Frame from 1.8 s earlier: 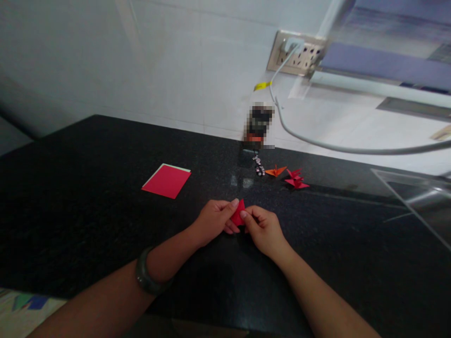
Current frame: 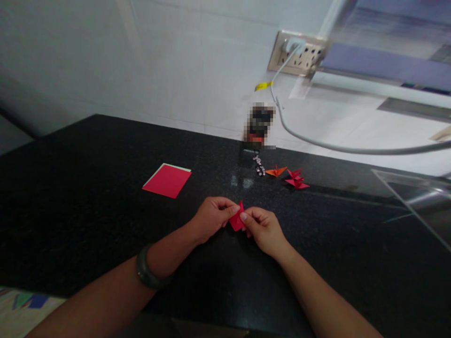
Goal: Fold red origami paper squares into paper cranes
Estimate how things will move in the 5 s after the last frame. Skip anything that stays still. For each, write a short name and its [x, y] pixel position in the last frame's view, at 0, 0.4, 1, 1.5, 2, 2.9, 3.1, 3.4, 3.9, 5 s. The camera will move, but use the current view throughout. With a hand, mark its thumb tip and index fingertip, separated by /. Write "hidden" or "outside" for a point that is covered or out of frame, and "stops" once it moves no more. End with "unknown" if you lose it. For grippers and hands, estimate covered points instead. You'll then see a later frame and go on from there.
partly folded red origami paper: [237, 219] [237, 218] [237, 215] [239, 216] [236, 219] [241, 213] [243, 223] [247, 220] [247, 216] [243, 211]
left hand: [241, 207]/[239, 215] [240, 207]/[239, 213] [237, 206]/[236, 212] [241, 208]/[240, 209] [238, 201]/[237, 213] [239, 210]/[241, 217] [241, 215]/[242, 224] [242, 216]/[238, 226] [247, 220]/[245, 225] [244, 210]/[244, 210]
right hand: [240, 214]/[242, 226] [239, 213]/[241, 225] [234, 218]/[237, 226] [236, 220]/[241, 229] [236, 224]/[240, 233] [239, 216]/[241, 217] [243, 211]/[242, 212] [248, 206]/[248, 214] [250, 205]/[251, 215] [246, 209]/[247, 211]

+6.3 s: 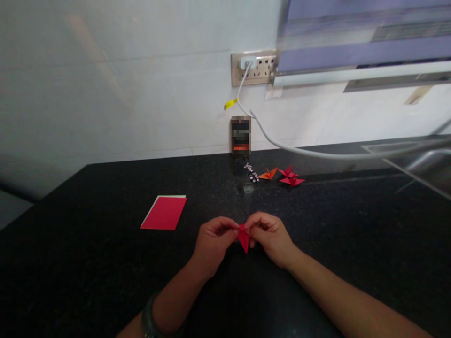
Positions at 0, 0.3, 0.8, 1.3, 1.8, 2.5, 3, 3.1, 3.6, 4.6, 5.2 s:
left hand: [240, 230]/[237, 227] [245, 227]/[244, 229] [244, 229]/[241, 225] [242, 229]/[242, 232] [242, 228]/[241, 235] [245, 234]/[244, 246] [241, 227]/[240, 238] [241, 228]/[240, 239] [245, 226]/[246, 233] [239, 222]/[248, 229] [243, 230]/[239, 227]
right hand: [246, 228]/[247, 229] [251, 228]/[246, 235] [244, 227]/[244, 228] [244, 231]/[246, 231] [243, 229]/[244, 232] [243, 230]/[250, 236] [243, 229]/[248, 237] [242, 231]/[246, 239] [246, 223]/[251, 233] [246, 223]/[249, 223] [244, 229]/[245, 227]

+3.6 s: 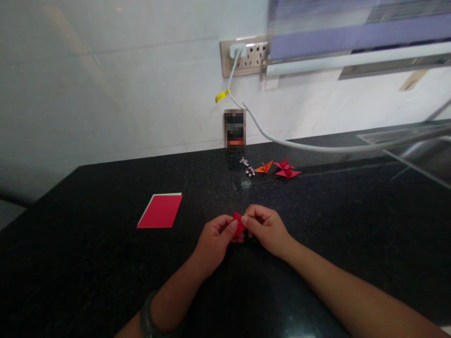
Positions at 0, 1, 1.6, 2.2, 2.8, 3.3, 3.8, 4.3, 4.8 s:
left hand: [240, 220]/[241, 227] [234, 216]/[243, 223] [238, 224]/[234, 221] [241, 224]/[244, 220] [236, 217]/[243, 226] [236, 219]/[241, 228] [235, 220]/[238, 227] [235, 222]/[237, 233] [238, 220]/[239, 228]
right hand: [240, 217]/[246, 227] [240, 217]/[244, 217] [239, 223]/[240, 221] [246, 216]/[244, 219] [244, 221]/[239, 228] [240, 222]/[240, 223] [240, 221]/[238, 227] [239, 223]/[238, 230] [241, 216]/[242, 222]

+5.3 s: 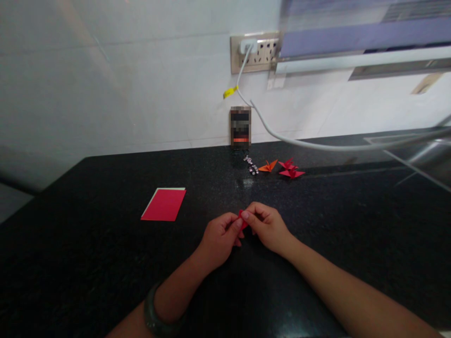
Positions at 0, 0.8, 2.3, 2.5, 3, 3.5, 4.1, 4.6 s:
partly folded red origami paper: [242, 221] [243, 217] [240, 211] [240, 211] [236, 210] [236, 210] [241, 209] [241, 209]
left hand: [243, 219]/[243, 229] [237, 214]/[236, 224] [243, 223]/[241, 211] [245, 221]/[243, 213] [235, 210]/[237, 203] [228, 206]/[238, 209] [234, 211]/[244, 209] [236, 211]/[245, 207]
right hand: [242, 213]/[245, 221] [245, 214]/[243, 208] [247, 213]/[246, 215] [248, 214]/[247, 216] [246, 217]/[244, 221] [248, 212]/[249, 222] [251, 210]/[248, 208] [251, 210]/[249, 209]

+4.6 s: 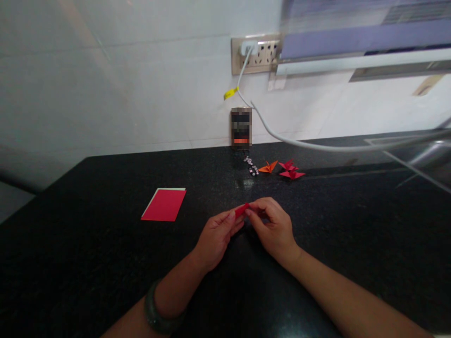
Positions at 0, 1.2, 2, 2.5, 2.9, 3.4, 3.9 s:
right hand: [251, 211]/[249, 210] [249, 216]/[245, 221] [249, 217]/[246, 218] [248, 219]/[239, 216] [246, 220]/[236, 217] [244, 220]/[238, 216] [241, 224]/[237, 219]

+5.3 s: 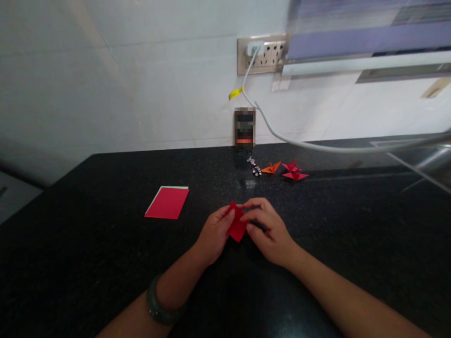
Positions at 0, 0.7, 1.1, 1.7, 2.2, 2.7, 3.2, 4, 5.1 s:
partly folded red origami paper: [237, 223] [240, 227] [246, 219] [248, 223] [246, 227] [242, 221] [239, 217] [241, 223] [242, 225]
left hand: [237, 210]/[244, 208] [242, 225]/[247, 214] [235, 208]/[244, 208] [247, 219]/[252, 218] [246, 220]/[249, 216] [239, 216]/[243, 215] [237, 212]/[239, 214] [242, 217]/[241, 216] [239, 220]/[240, 231]
right hand: [249, 224]/[241, 222] [247, 218]/[245, 223] [252, 211]/[249, 217] [250, 212]/[249, 215] [248, 215]/[246, 216] [246, 218]/[248, 227] [245, 210]/[247, 219] [243, 217]/[238, 217] [250, 223]/[243, 224]

